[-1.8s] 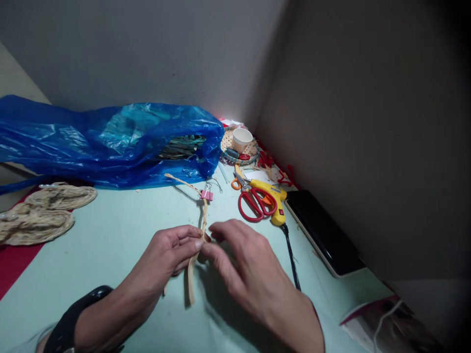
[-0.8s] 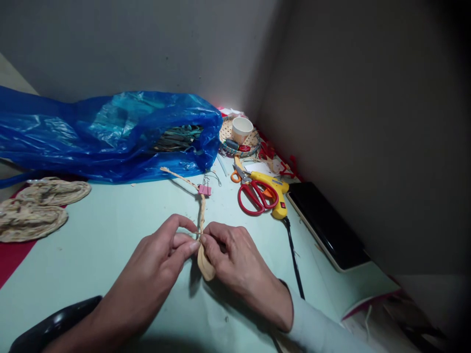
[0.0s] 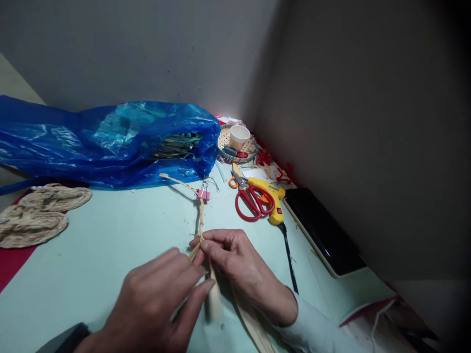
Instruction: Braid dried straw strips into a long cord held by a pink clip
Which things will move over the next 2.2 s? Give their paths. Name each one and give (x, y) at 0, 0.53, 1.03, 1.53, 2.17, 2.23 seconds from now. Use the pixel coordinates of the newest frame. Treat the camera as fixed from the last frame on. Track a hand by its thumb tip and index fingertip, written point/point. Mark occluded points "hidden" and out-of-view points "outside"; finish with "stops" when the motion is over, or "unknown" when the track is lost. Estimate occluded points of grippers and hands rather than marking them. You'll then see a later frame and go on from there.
left hand: (196, 273)/(209, 278) (209, 240)/(203, 247) (207, 250)/(199, 259) (201, 246)/(200, 254) (195, 246)/(192, 240) (193, 247)/(190, 247)
right hand: (198, 241)/(190, 261) (203, 247)/(192, 257) (207, 265)/(193, 274) (204, 253)/(199, 256) (200, 247)/(200, 264) (200, 247)/(198, 264)

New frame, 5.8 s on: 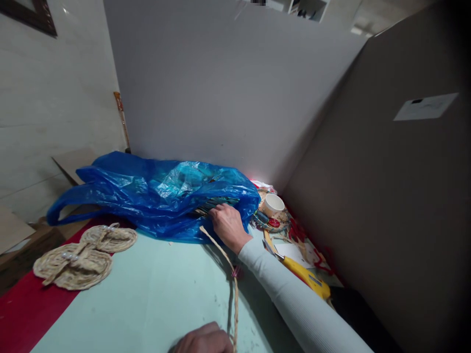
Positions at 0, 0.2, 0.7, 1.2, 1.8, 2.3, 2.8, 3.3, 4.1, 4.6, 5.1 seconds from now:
wide dried straw strip: hidden hidden hidden hidden hidden (207, 207) (236, 197) (248, 227) (280, 326) (292, 333) (281, 338)

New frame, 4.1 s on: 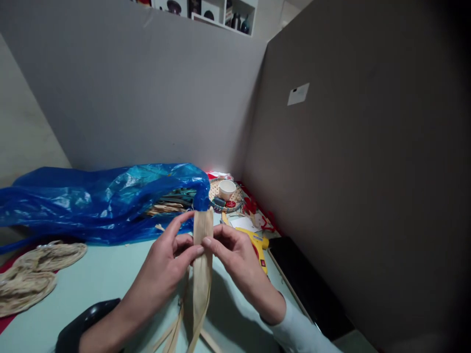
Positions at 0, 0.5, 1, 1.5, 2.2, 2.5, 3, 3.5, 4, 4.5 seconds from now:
wide dried straw strip: (202, 270) (209, 271) (202, 277) (204, 279) (208, 280) (206, 276) (246, 252) (219, 281) (208, 279) (203, 274)
narrow dried straw strip: hidden hidden hidden hidden hidden (192, 268) (149, 234) (168, 283) (174, 277) (177, 274)
left hand: (206, 241)/(199, 215) (210, 244)/(210, 253) (212, 247)/(205, 257) (211, 250)/(207, 261) (209, 250)/(199, 263) (200, 241)/(193, 255) (151, 205)/(145, 206) (200, 232)/(197, 230) (210, 244)/(204, 251) (214, 250)/(204, 258)
right hand: (200, 238)/(202, 243) (209, 239)/(211, 245) (202, 251)/(204, 247) (206, 250)/(202, 249) (206, 248)/(199, 250) (209, 246)/(206, 250) (272, 220)/(270, 231) (214, 252)/(213, 249) (205, 251)/(213, 253) (207, 246)/(217, 253)

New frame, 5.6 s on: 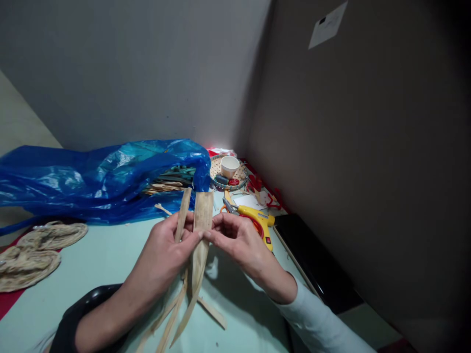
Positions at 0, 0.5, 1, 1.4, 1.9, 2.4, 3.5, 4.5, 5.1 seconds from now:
braided straw cord: (184, 284) (184, 284) (184, 284) (184, 284) (184, 284) (184, 284) (188, 261) (192, 250) (191, 256)
wide dried straw strip: (200, 255) (200, 258) (182, 225) (196, 233) (285, 210) hidden (280, 245) stops
narrow dried straw strip: (178, 237) (182, 239) (165, 256) (160, 242) (143, 263) (196, 258) (202, 274) (205, 266) (207, 268)
thin dried straw strip: hidden hidden (285, 225) (268, 233) (309, 223) hidden (300, 239) stops
left hand: (211, 229)/(201, 228) (212, 233)/(203, 230) (189, 210)/(186, 212) (199, 212)/(190, 203) (189, 216)/(194, 215) (178, 264)/(155, 299) (189, 291)/(196, 285) (192, 284)/(192, 289) (194, 273)/(196, 271)
right hand: (197, 236)/(209, 236) (201, 236)/(211, 240) (296, 214)/(296, 222) (261, 194)/(252, 205) (282, 189)/(285, 192) (232, 252)/(229, 263) (190, 294)/(203, 298) (193, 285)/(204, 289) (190, 279)/(202, 285)

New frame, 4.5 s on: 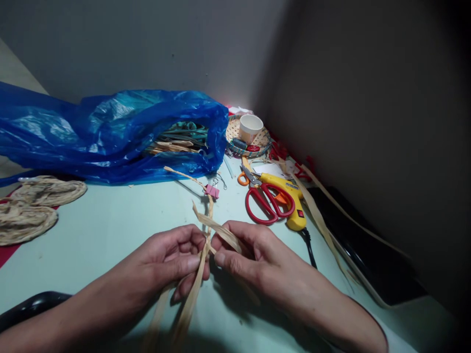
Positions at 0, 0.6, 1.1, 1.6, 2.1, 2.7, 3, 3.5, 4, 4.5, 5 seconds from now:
braided straw cord: (210, 216) (208, 222) (210, 222) (210, 223) (208, 221) (209, 224) (210, 225) (204, 222) (201, 223) stops
narrow dried straw strip: (227, 236) (230, 238) (221, 260) (218, 259) (210, 259) (208, 270) (215, 292) (231, 342) outside outside outside
left hand: (210, 256)/(209, 261) (214, 243)/(214, 241) (216, 251)/(218, 263) (214, 250)/(219, 252) (212, 249)/(208, 257) (208, 262)/(207, 278) (208, 264)/(208, 285) (199, 263)/(205, 269) (190, 259)/(190, 243) (191, 265)/(185, 287) (177, 308)/(208, 283)
right hand: (212, 258)/(226, 263) (209, 250)/(223, 258) (227, 266)/(235, 288) (224, 285)/(221, 288) (218, 288)/(212, 288) (214, 282)/(224, 316) (205, 296)/(192, 294) (197, 273)/(204, 264) (187, 258)/(188, 292) (188, 258)/(189, 290) (183, 260)/(172, 283)

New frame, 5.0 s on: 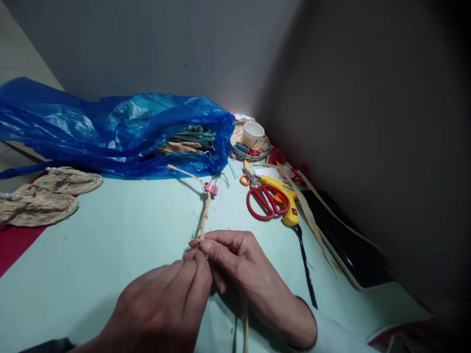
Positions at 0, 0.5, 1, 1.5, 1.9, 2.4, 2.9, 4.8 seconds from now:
narrow dried straw strip: (244, 316) (257, 335) hidden hidden hidden hidden hidden hidden
left hand: (189, 282)/(214, 265) (216, 244)/(212, 250) (221, 250)/(209, 260) (205, 253)/(205, 261) (208, 251)/(212, 253) (214, 253)/(216, 246) (219, 255)/(217, 252) unknown
right hand: (198, 240)/(188, 259) (205, 239)/(207, 245) (213, 250)/(207, 238) (207, 264)/(194, 248) (200, 277)/(187, 236) (216, 251)/(216, 224) (210, 247)/(211, 267) (213, 256)/(217, 271)

